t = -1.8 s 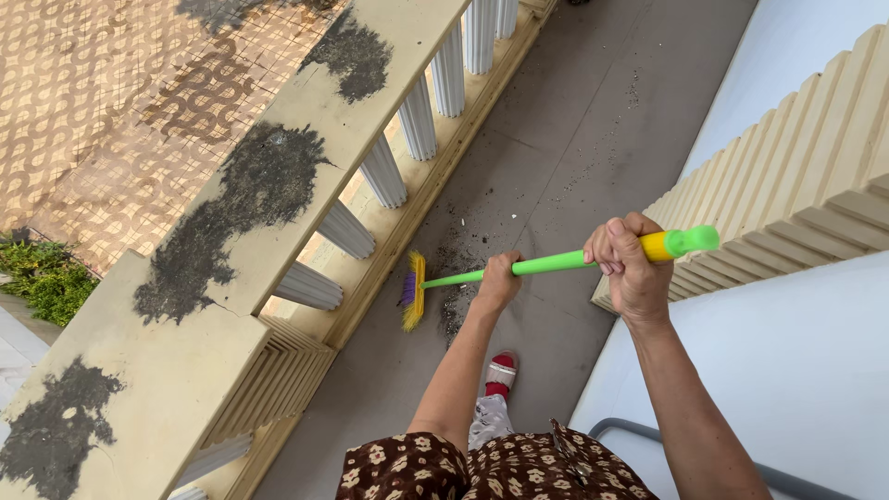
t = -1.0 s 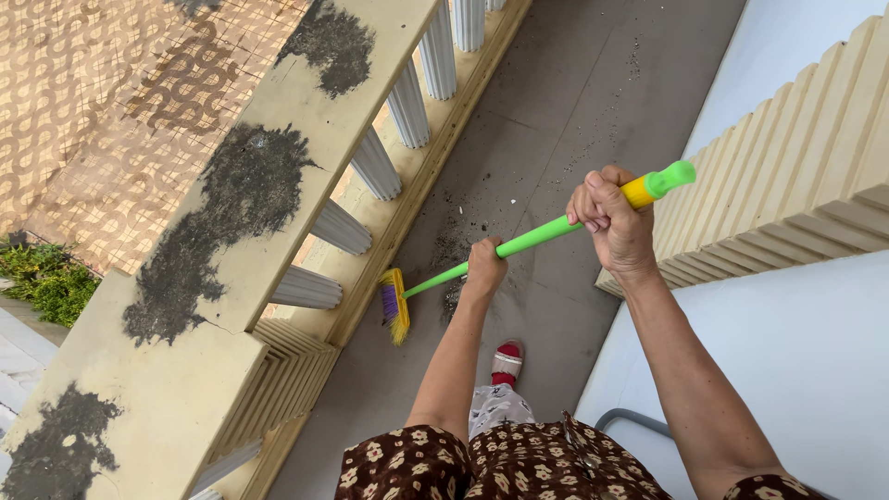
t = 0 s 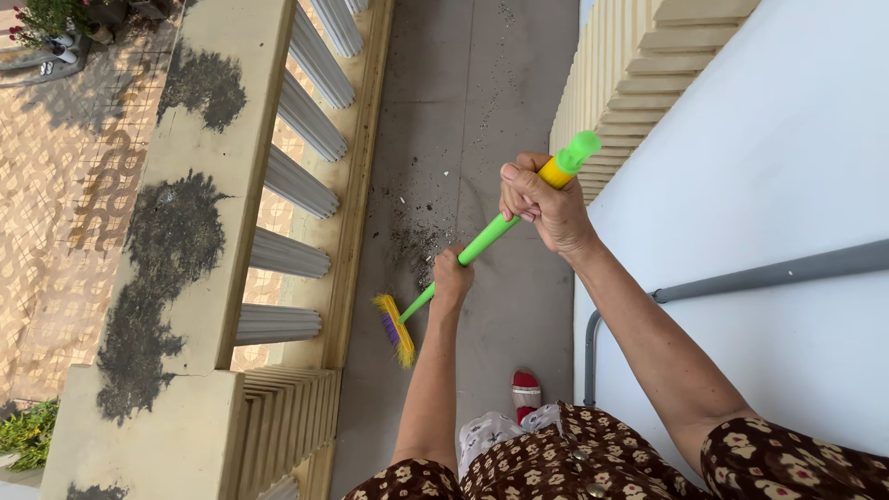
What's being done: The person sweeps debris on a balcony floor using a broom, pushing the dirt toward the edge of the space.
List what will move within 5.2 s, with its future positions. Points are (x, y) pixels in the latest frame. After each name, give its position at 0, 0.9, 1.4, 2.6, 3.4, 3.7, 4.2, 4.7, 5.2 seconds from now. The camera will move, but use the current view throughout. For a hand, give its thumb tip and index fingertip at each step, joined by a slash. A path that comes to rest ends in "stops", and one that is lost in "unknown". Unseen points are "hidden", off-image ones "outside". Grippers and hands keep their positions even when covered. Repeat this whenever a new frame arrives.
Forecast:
green-handled broom with yellow and purple bristles: (474, 250) (455, 286) (461, 275) (500, 231) (775, 216) (851, 242) outside (839, 218) (861, 145)
left hand: (466, 256)/(467, 252) (470, 287)/(462, 279) (470, 256)/(469, 252) (495, 220)/(498, 214) (733, 217)/(724, 212) (796, 240)/(786, 236) outside/(852, 332) (783, 260)/(756, 255) (811, 179)/(800, 171)
right hand: (508, 168)/(540, 198) (492, 213)/(519, 254) (470, 287)/(505, 313) (559, 219)/(583, 251) outside outside unknown

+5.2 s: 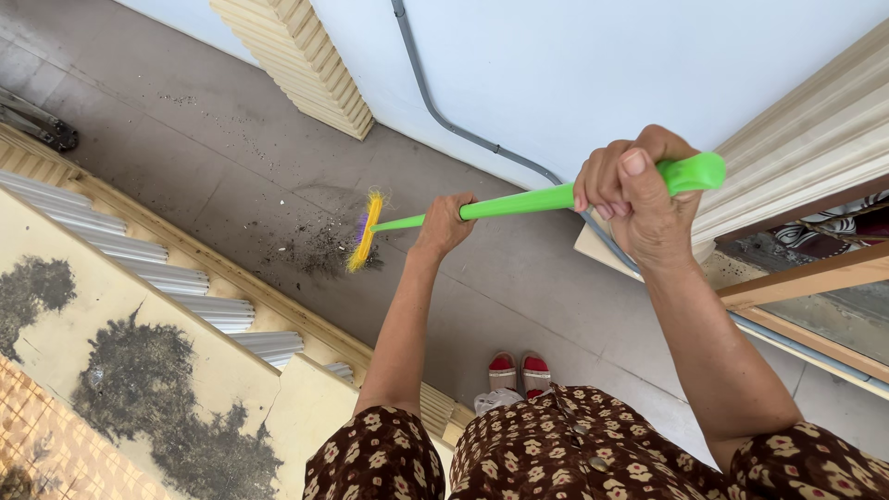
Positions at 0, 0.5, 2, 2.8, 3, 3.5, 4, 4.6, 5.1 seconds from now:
green-handled broom with yellow and purple bristles: (479, 210) (507, 200) (539, 223) (573, 200) (623, 214) (534, 220) (563, 215) (608, 199) (523, 215)
left hand: (480, 206)/(470, 207) (539, 224)/(534, 226) (552, 240)/(538, 245) (581, 215)/(558, 221) (640, 232)/(613, 239) (537, 232)/(523, 236) (549, 224)/(539, 223) (611, 216)/(594, 228) (516, 231)/(511, 228)
right hand: (632, 153)/(639, 190) (489, 40)/(520, 102) (627, 124)/(645, 166) (819, 50)/(782, 129) (798, 22)/(794, 104) (620, 146)/(626, 174) (737, 150)/(718, 176) (671, 63)/(687, 119) (625, 154)/(629, 189)

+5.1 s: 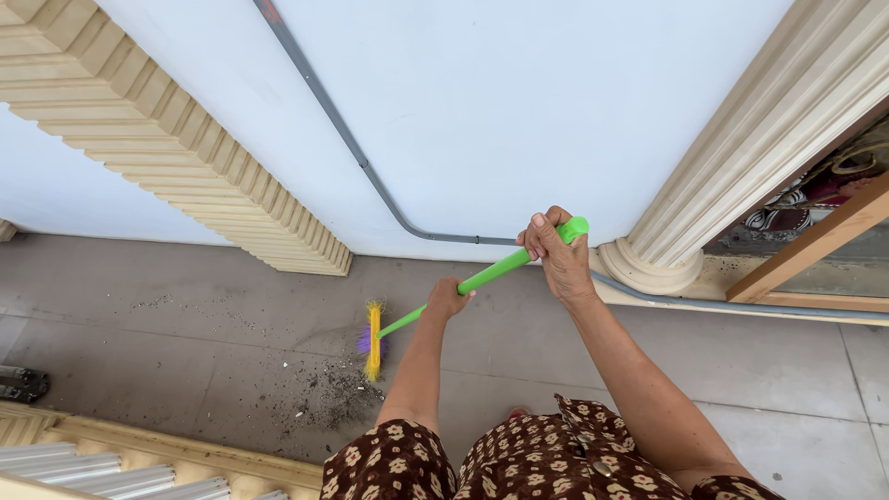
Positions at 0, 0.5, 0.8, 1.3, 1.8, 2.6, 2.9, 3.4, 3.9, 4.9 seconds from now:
green-handled broom with yellow and purple bristles: (474, 282) (492, 238) (494, 249) (446, 301) (505, 256) (457, 297) (456, 295) (507, 254) (466, 260) (498, 253)
left hand: (474, 294)/(469, 292) (516, 246)/(502, 260) (525, 257)/(511, 273) (450, 309)/(445, 310) (527, 267)/(514, 276) (450, 302)/(449, 303) (438, 305)/(443, 300) (515, 262)/(514, 263) (481, 270)/(483, 275) (523, 263)/(515, 268)
right hand: (536, 214)/(552, 241) (565, 78)/(591, 129) (473, 122)/(510, 161) (510, 229)/(524, 255) (531, 130)/(565, 163) (502, 260)/(518, 273) (528, 252)/(546, 272) (536, 166)/(556, 196) (461, 191)/(485, 210) (484, 146)/(511, 179)

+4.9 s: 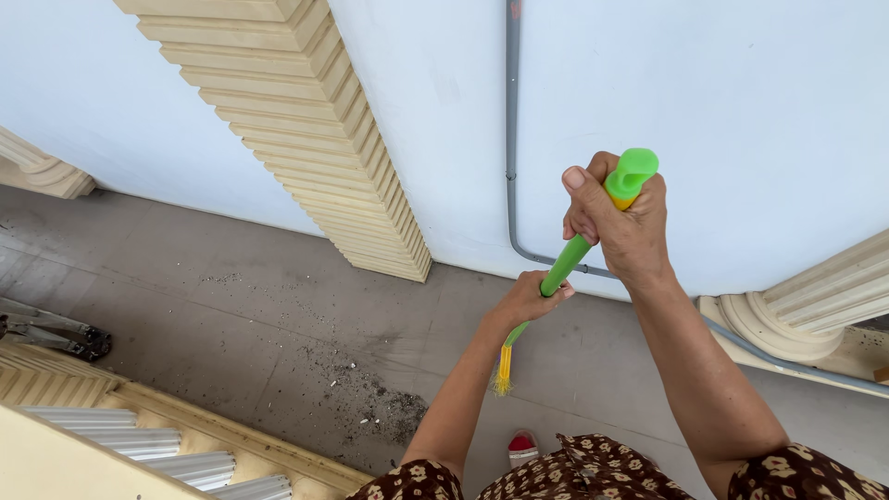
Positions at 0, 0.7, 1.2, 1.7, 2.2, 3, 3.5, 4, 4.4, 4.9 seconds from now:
green-handled broom with yellow and purple bristles: (554, 279) (467, 291) (530, 267) (497, 277) (461, 290) (469, 276) (442, 281) (477, 243) (455, 250) (463, 219)
left hand: (573, 291)/(563, 294) (459, 293)/(461, 291) (551, 273)/(529, 285) (504, 287)/(504, 289) (456, 294)/(454, 293) (489, 279)/(487, 286) (443, 274)/(437, 276) (492, 238)/(488, 254) (458, 252)/(450, 253) (446, 218)/(440, 224)
right hand: (572, 168)/(595, 208) (521, 265)/(529, 281) (575, 175)/(593, 210) (506, 224)/(525, 245) (514, 267)/(519, 286) (462, 219)/(482, 241) (491, 273)/(496, 287) (461, 164)/(483, 181) (476, 225)/(490, 230) (513, 183)/(516, 183)

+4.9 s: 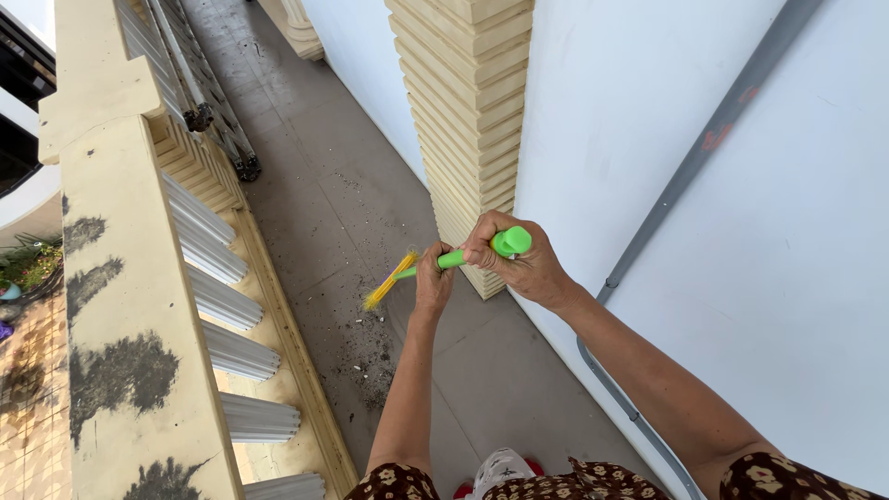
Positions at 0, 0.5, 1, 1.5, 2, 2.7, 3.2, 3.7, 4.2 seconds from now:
green-handled broom with yellow and purple bristles: (447, 261) (468, 279) (443, 300) (446, 274) (401, 264) (397, 244) (408, 230) (402, 222) (445, 167)
left hand: (459, 254)/(450, 255) (487, 274)/(479, 294) (454, 292)/(442, 288) (483, 285)/(469, 293) (433, 280)/(423, 279) (434, 242)/(418, 248) (450, 248)/(443, 259) (425, 233)/(415, 234) (471, 185)/(458, 196)
right hand: (468, 256)/(480, 259) (462, 199)/(478, 219) (457, 326)/(471, 332) (424, 189)/(443, 214) (374, 223)/(389, 239) (408, 218)/(419, 243) (367, 141)/(380, 168) (399, 211)/(405, 220) (443, 70)/(455, 90)

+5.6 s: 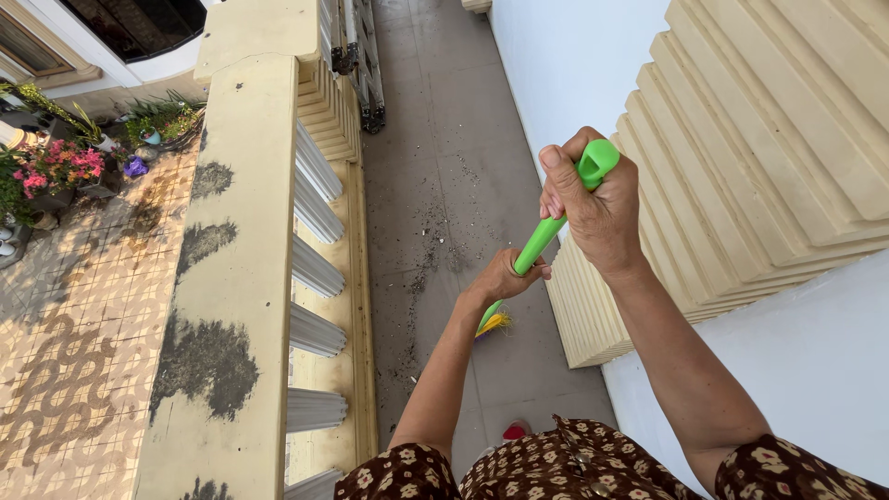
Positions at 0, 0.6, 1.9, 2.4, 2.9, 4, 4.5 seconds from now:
green-handled broom with yellow and purple bristles: (526, 260) (497, 245) (508, 350) (457, 472) (445, 475) outside (443, 446)
left hand: (551, 271)/(546, 275) (508, 233)/(493, 245) (502, 317)/(488, 330) (482, 459)/(458, 474) (464, 448)/(451, 468) (457, 483)/outside (450, 404)/(441, 411)
right hand: (549, 150)/(563, 182) (523, 254)/(538, 260) (595, 312)/(604, 324) (499, 340)/(517, 360) (445, 419)/(489, 429) (446, 426)/(486, 441) (479, 460)/(528, 477)

